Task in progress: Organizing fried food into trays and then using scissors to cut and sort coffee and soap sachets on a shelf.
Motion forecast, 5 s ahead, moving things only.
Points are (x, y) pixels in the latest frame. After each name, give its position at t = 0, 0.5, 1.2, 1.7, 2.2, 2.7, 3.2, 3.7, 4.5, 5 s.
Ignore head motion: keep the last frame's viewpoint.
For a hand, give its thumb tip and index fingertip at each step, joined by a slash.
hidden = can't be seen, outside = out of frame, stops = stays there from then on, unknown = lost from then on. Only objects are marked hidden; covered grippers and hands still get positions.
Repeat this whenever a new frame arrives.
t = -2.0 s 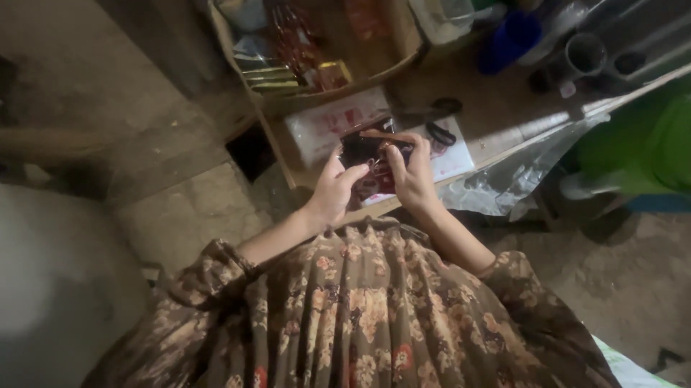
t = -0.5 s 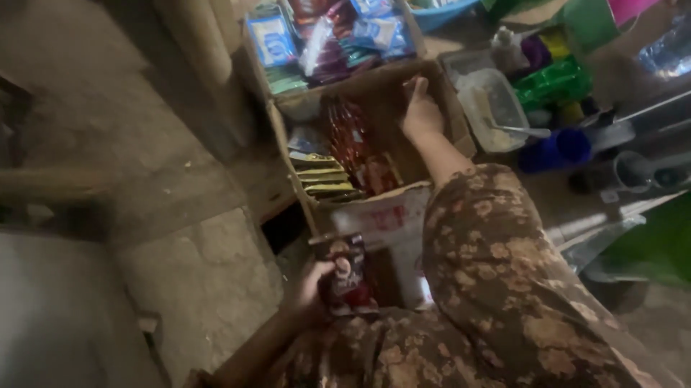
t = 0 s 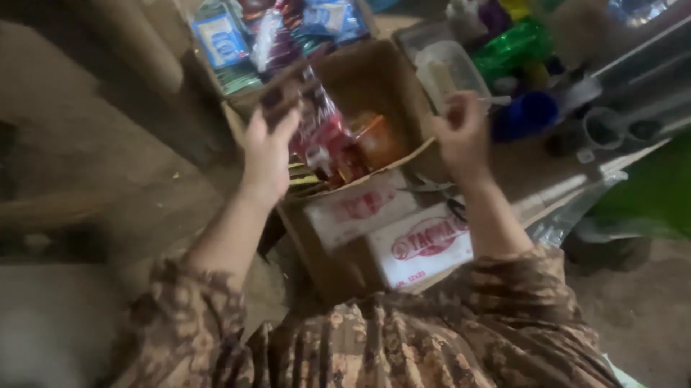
dark red coffee sachets: (308, 116) (374, 77) (371, 85) (372, 72) (374, 84) stops
orange sachets: (373, 138) (401, 160) (453, 200) (482, 219) (407, 296) outside outside outside (83, 345) (167, 293)
left hand: (294, 115)/(286, 97) (370, 66)/(362, 52) (368, 93)/(333, 82) (377, 76)/(374, 94) (406, 286)/(412, 270) (351, 385)/(351, 361) outside outside (44, 326)/(74, 301) (153, 276)/(170, 231)
right hand: (435, 118)/(444, 102) (360, 152)/(366, 121) (452, 236)/(462, 190) (485, 256)/(490, 211) (423, 321)/(418, 277) (373, 375)/(376, 364) outside outside (134, 298)/(137, 304) (159, 263)/(170, 263)

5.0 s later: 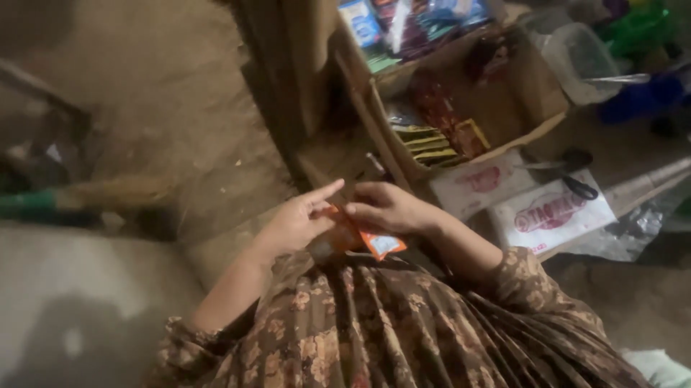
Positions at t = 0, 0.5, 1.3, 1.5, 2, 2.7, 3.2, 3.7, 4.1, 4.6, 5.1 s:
orange sachets: (356, 234) (369, 209) (362, 191) (359, 169) (364, 106) (382, 149) (394, 124) (386, 170) (373, 178) (367, 159) (320, 147)
left hand: (336, 221)/(343, 183) (354, 188)/(373, 193) (368, 168)/(375, 173) (372, 149)/(375, 155) (370, 77)/(383, 89) (364, 102)/(386, 107) (366, 74)/(394, 83) (390, 168)/(404, 174) (385, 163)/(393, 174) (368, 141)/(383, 149) (338, 109)/(354, 143)
right hand: (350, 208)/(349, 211) (371, 182)/(376, 188) (387, 173)/(376, 188) (425, 189)/(409, 199) (429, 215)/(432, 221) (412, 151)/(407, 151) (392, 154)/(394, 147) (400, 197)/(399, 177) (390, 180)/(395, 187) (406, 170)/(402, 182) (320, 122)/(332, 114)

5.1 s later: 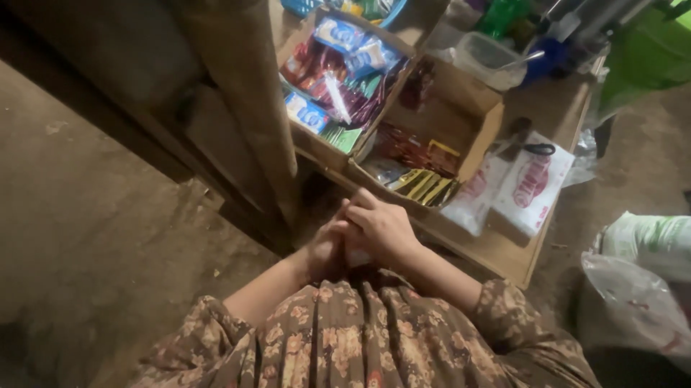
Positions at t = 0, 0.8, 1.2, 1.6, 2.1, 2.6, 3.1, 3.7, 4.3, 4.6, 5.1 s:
orange sachets: (354, 246) (323, 229) (319, 226) (329, 240) (320, 239) (309, 181) (336, 145) (301, 62) (297, 76) (303, 64) (304, 63)
small whitish clear packet: (336, 97) (333, 85) (327, 79) (288, 51) stops
left hand: (347, 202)/(375, 222) (312, 219)/(328, 213) (304, 220)/(317, 208) (314, 240)/(320, 235) (304, 233)/(312, 227) (296, 182)/(298, 171) (332, 143)/(326, 137) (324, 174)/(323, 164) (313, 180)/(314, 171) (309, 189)/(310, 179) (298, 206)/(299, 197)
right hand: (346, 226)/(351, 213) (322, 101)/(341, 83) (335, 82)/(338, 73) (297, 36)/(290, 35) (285, 55)/(280, 46) (305, 44)/(298, 23) (348, 134)/(332, 129) (308, 53)/(303, 48) (309, 75)/(294, 71) (314, 63)/(303, 55) (330, 53)/(321, 45)

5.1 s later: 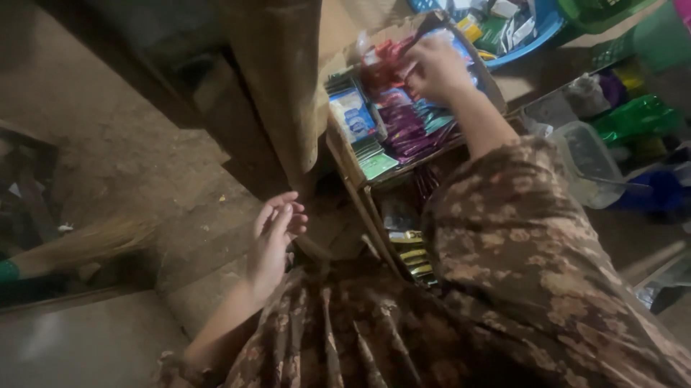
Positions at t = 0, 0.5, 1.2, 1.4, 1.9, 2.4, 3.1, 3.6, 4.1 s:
blue and white sachet pack: (352, 114) (352, 114) (346, 92) (349, 121) (351, 125) (351, 125) (447, 56) (448, 52) (450, 48)
blue and white sachet pack: (463, 90) (463, 90) (463, 90) (463, 90) (429, 65) (445, 114) stops
left hand: (287, 208)/(295, 199) (281, 232)/(289, 221) (277, 229)/(288, 222) (249, 233)/(260, 227) (225, 240)/(236, 232) (249, 248)/(258, 240) (252, 248)/(261, 239) (261, 239)/(271, 232) (262, 244)/(273, 235)
right hand: (413, 70)/(409, 58) (407, 96)/(399, 81) (355, 140)/(337, 99) (356, 147)/(335, 105) (440, 77)/(442, 56) (375, 120)/(368, 111) (449, 70)/(460, 54) (417, 88)/(435, 56) (427, 85)/(440, 55)

